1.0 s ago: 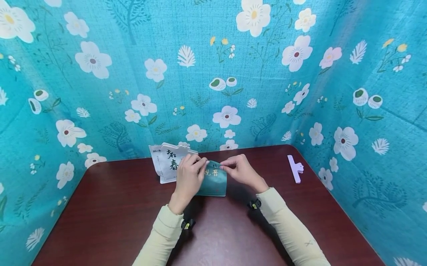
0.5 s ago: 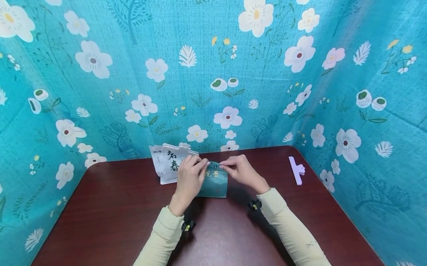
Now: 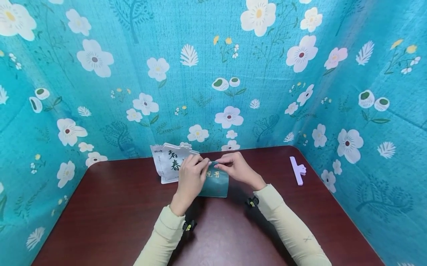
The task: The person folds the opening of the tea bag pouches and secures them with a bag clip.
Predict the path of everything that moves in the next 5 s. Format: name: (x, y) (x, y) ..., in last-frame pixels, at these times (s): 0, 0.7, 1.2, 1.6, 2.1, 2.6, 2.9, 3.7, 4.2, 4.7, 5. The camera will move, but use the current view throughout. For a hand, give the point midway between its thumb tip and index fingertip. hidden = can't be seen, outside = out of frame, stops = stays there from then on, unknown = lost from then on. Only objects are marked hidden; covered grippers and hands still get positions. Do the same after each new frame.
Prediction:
right hand: (217, 166) (214, 163) (216, 164) (218, 164) (221, 164) (224, 166) (226, 168) (227, 169) (227, 168) (255, 157) (277, 157)

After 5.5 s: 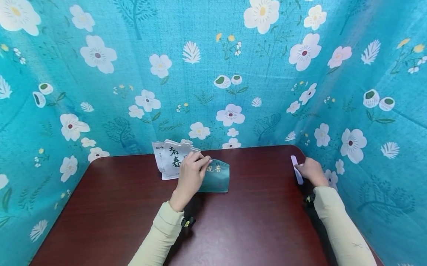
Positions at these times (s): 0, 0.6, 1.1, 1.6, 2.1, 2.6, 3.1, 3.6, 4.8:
purple bag clip: (297, 169) (294, 171) (294, 170) (274, 170) (254, 169) (241, 166) (237, 166) (237, 167) (227, 164)
right hand: (303, 167) (301, 170) (298, 163) (278, 167) (259, 167) (248, 166) (245, 167) (245, 167) (236, 164)

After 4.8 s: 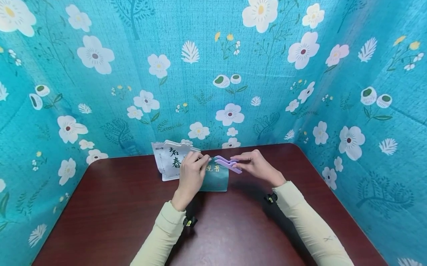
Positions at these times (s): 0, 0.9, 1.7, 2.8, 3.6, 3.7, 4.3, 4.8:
purple bag clip: (228, 164) (225, 162) (221, 160) stops
left hand: (214, 159) (213, 158) (210, 157) (208, 157) stops
right hand: (236, 164) (232, 162) (228, 160) (228, 159) (228, 159) (228, 159) (227, 158) (225, 157)

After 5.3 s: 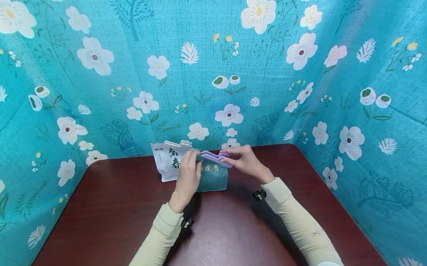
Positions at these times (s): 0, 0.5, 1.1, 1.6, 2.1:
green tea pouch: (211, 174) (212, 176) (212, 177) (213, 177) (220, 166)
purple bag clip: (217, 159) (217, 158) (212, 159) (214, 158) (220, 146)
left hand: (206, 157) (207, 158) (208, 160) (211, 159) (218, 147)
right hand: (224, 158) (220, 158) (213, 161) (215, 159) (223, 147)

